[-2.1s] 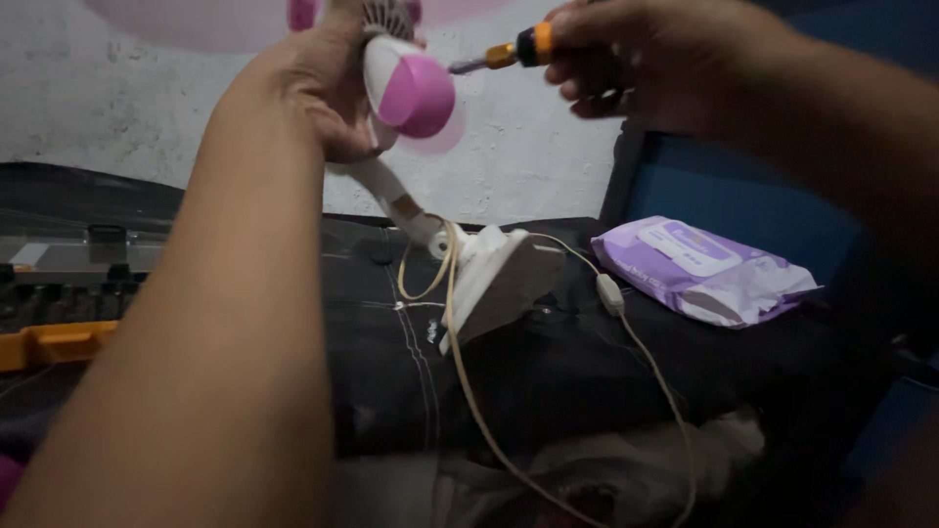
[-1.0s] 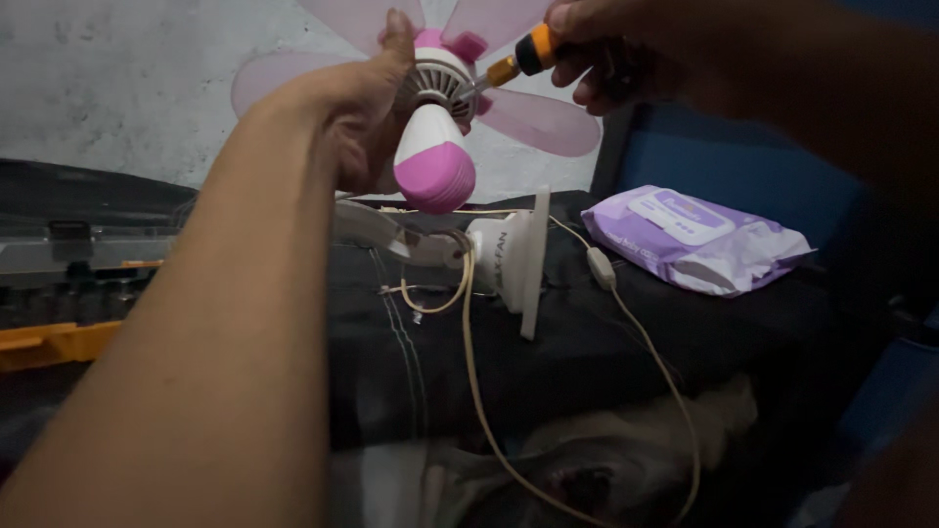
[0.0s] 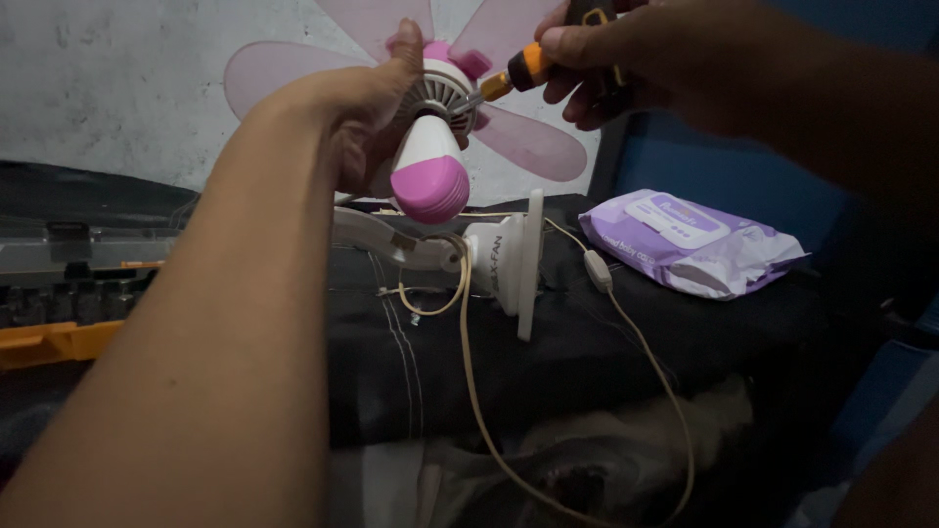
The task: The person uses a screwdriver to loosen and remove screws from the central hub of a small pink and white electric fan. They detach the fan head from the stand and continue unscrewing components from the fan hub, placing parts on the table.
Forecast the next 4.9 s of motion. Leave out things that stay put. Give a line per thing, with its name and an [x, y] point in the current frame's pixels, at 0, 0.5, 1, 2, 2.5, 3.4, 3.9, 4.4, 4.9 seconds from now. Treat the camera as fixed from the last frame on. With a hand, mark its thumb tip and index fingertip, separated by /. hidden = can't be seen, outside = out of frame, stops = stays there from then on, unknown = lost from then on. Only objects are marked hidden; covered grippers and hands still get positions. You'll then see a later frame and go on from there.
orange and black screwdriver: [534, 63] [536, 66] [532, 81] [521, 75] [534, 70] [526, 62] [525, 62] [522, 58] [513, 67]
left hand: [409, 17]/[466, 105] [418, 24]/[479, 81] [428, 35]/[474, 125] [429, 47]/[459, 133] [411, 19]/[466, 100] [410, 23]/[459, 111] [407, 25]/[454, 112] [410, 26]/[456, 92] [399, 35]/[447, 105]
right hand: [557, 44]/[551, 53] [546, 39]/[543, 59] [544, 62]/[545, 75] [533, 65]/[528, 59] [540, 46]/[537, 68] [537, 40]/[541, 44] [535, 41]/[538, 51] [529, 37]/[531, 59] [522, 54]/[517, 49]

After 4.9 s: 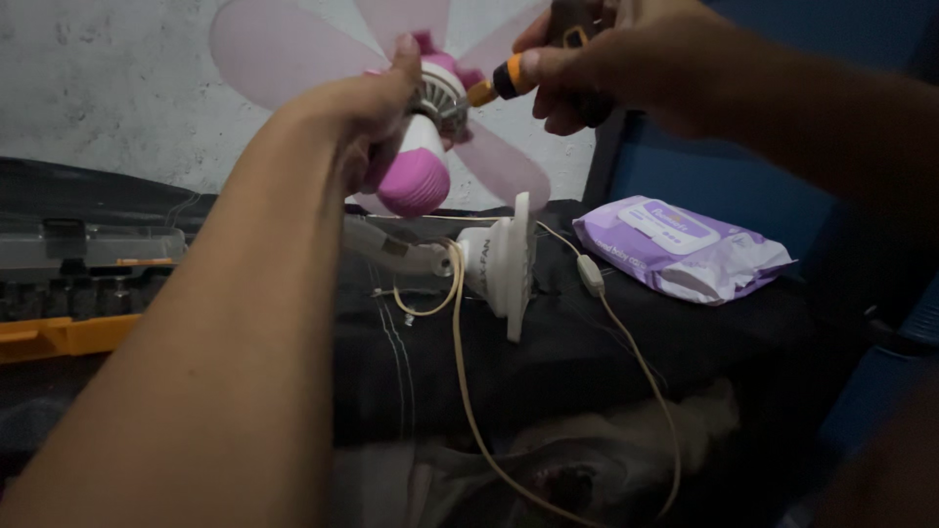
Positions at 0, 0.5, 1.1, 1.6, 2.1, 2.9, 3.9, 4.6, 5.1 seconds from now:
pink and white electric fan: [425, 111] [419, 146] [360, 220] stops
orange and black screwdriver: [518, 73] [531, 55] [424, 148] [239, 199] [161, 252] [196, 253] [231, 265] [275, 213] [330, 208]
metal screwdriver bit: [448, 102] [444, 95] [276, 175] hidden hidden hidden hidden hidden hidden
metal screwdriver bit: hidden hidden hidden hidden hidden hidden hidden [64, 172] [158, 164]
left hand: [405, 38]/[451, 109] [409, 69]/[447, 121] [271, 163]/[298, 174] [16, 175]/[40, 207] outside outside outside [0, 193]/[8, 272] [123, 166]/[135, 185]
right hand: [528, 61]/[522, 56] [549, 32]/[546, 38] [455, 117]/[441, 140] [277, 176]/[254, 206] [208, 232]/[196, 258] [237, 239]/[223, 253] [265, 247]/[260, 259] [310, 192]/[297, 209] [359, 189]/[332, 199]

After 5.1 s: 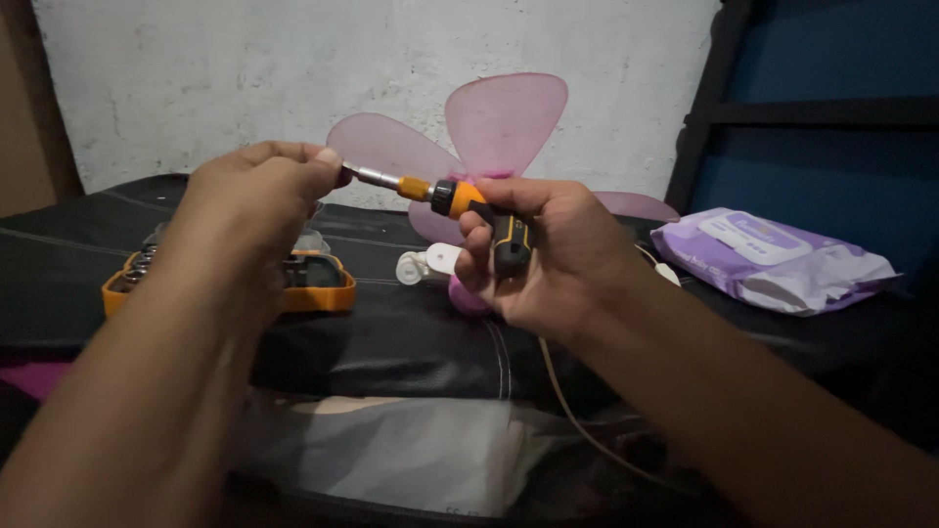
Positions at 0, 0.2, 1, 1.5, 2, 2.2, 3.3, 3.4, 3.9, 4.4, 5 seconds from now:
pink and white electric fan: [484, 198] [484, 198] [484, 198] [515, 226] [522, 182] [528, 191] [517, 187] [518, 190] [519, 190] [521, 191] [523, 197]
orange and black screwdriver: [464, 198] [475, 193] [571, 208] [650, 216] [639, 159] [621, 170] [600, 140] [601, 140] [608, 145] [607, 145] [610, 166]
metal screwdriver bit: [349, 167] [359, 161] [479, 150] [553, 183] [545, 171] [548, 194] [535, 180] [538, 182] [544, 185] [543, 186] [540, 196]
left hand: [326, 169]/[326, 183] [346, 154]/[348, 165] [460, 184]/[447, 217] [542, 187]/[548, 217] [510, 116]/[539, 144] [517, 131]/[547, 179] [507, 130]/[544, 182] [510, 129]/[541, 174] [507, 131]/[539, 175] [517, 136]/[543, 179] [529, 147]/[562, 158]
right hand: [488, 183]/[464, 192] [501, 179]/[481, 196] [597, 205]/[595, 220] [680, 207]/[658, 215] [671, 143]/[662, 154] [639, 148]/[635, 164] [613, 114]/[606, 132] [614, 115]/[610, 131] [621, 117]/[618, 131] [618, 114]/[620, 130] [620, 161]/[618, 155]

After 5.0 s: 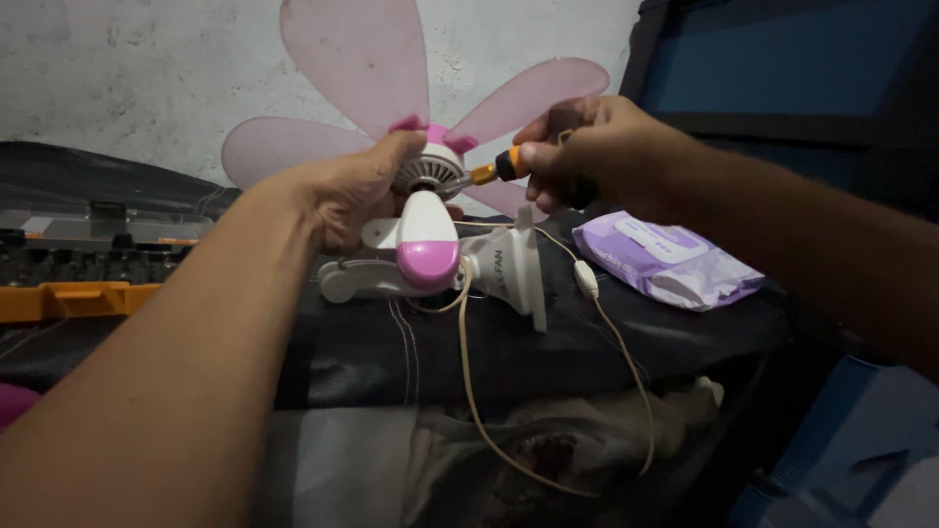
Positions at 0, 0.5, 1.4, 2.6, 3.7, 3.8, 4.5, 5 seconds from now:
orange and black screwdriver: [518, 161] [512, 158] [517, 172] [503, 175] [481, 167] [483, 183] [514, 161] [512, 162]
metal screwdriver bit: [449, 188] [449, 195] [447, 196] [446, 200] [413, 201] [418, 200] [448, 193] [448, 193]
left hand: [437, 136]/[473, 151] [428, 138]/[470, 155] [431, 157]/[463, 162] [431, 130]/[455, 189] [430, 176]/[444, 188] [433, 167]/[448, 189] [446, 138]/[467, 180] [441, 150]/[456, 186]
right hand: [527, 157]/[526, 151] [523, 162]/[518, 145] [526, 147]/[528, 182] [521, 149]/[517, 180] [488, 138]/[479, 170] [491, 158]/[486, 191] [535, 140]/[526, 164] [531, 138]/[523, 163]

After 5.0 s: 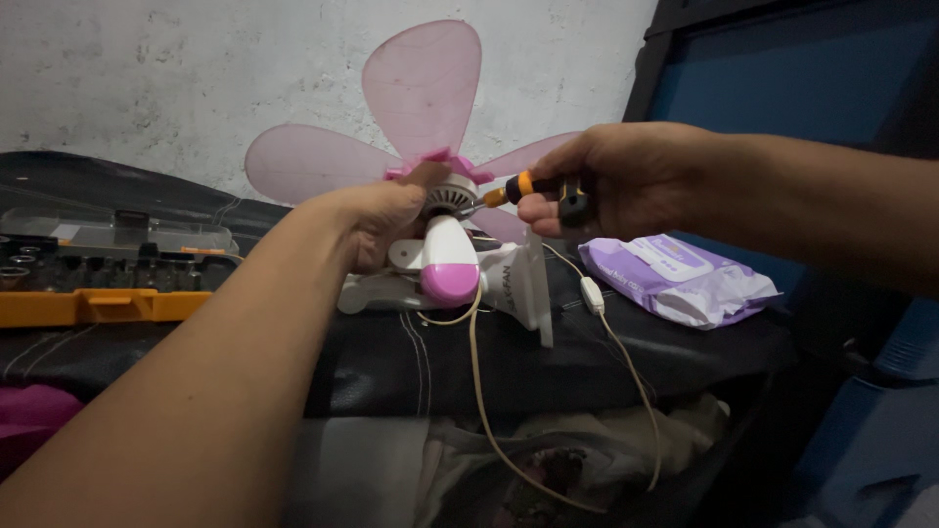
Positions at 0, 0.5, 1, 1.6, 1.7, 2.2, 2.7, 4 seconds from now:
pink and white electric fan: [443, 211] [444, 214] [440, 217] [439, 220] [435, 213] [431, 197] [430, 193] [434, 206]
orange and black screwdriver: [524, 185] [525, 187] [498, 194] [516, 185] [511, 179] [496, 148] [498, 164] [505, 172]
metal screwdriver bit: [462, 213] [465, 215] [463, 215] [461, 215] [458, 211] [449, 191] [444, 194] [453, 208]
left hand: [456, 172]/[469, 206] [445, 208]/[457, 197] [444, 181]/[454, 203] [446, 156]/[466, 212] [436, 149]/[462, 214] [431, 130]/[457, 186] [437, 125]/[469, 185] [443, 141]/[459, 212]
right hand: [543, 163]/[534, 185] [546, 164]/[537, 186] [506, 201]/[506, 191] [529, 162]/[518, 189] [521, 161]/[514, 186] [510, 138]/[510, 136] [523, 170]/[512, 157] [515, 149]/[508, 181]

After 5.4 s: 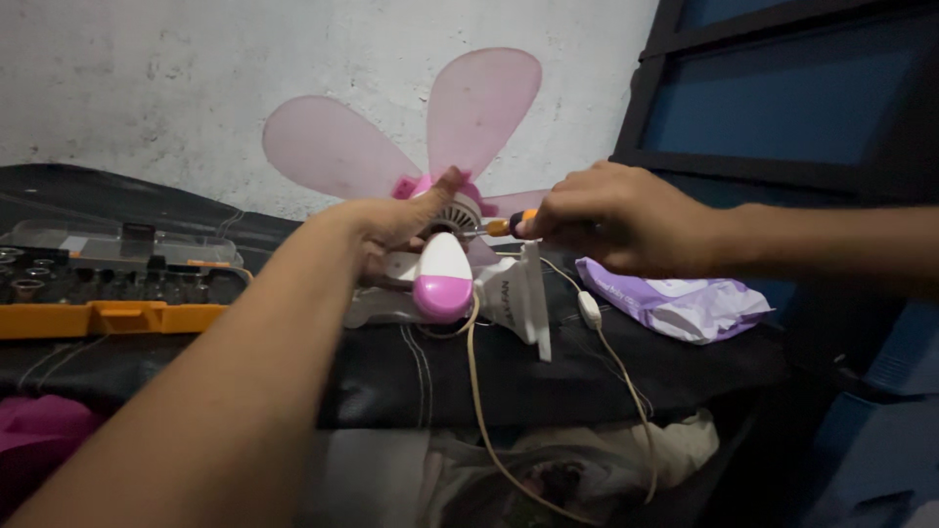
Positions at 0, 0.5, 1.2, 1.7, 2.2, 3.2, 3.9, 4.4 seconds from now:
pink and white electric fan: [445, 229] [448, 229] [433, 189] [435, 202] [440, 211] [424, 204] [425, 201] [421, 209]
orange and black screwdriver: [528, 223] [551, 205] [638, 274] [576, 298] stops
metal screwdriver bit: [467, 233] [482, 211] hidden hidden hidden hidden hidden hidden
left hand: [459, 161]/[490, 219] [452, 166]/[459, 240] [418, 126]/[455, 181] [430, 138]/[472, 180] [439, 153]/[466, 203] [432, 145]/[357, 208] [437, 152]/[360, 199] [416, 155]/[450, 197]
right hand: [553, 257]/[532, 243] [573, 227]/[547, 213] [647, 290]/[649, 273] [521, 216]/[529, 210] [455, 215]/[459, 218] [426, 197]/[451, 209] [416, 193]/[430, 205] [438, 190]/[441, 204]

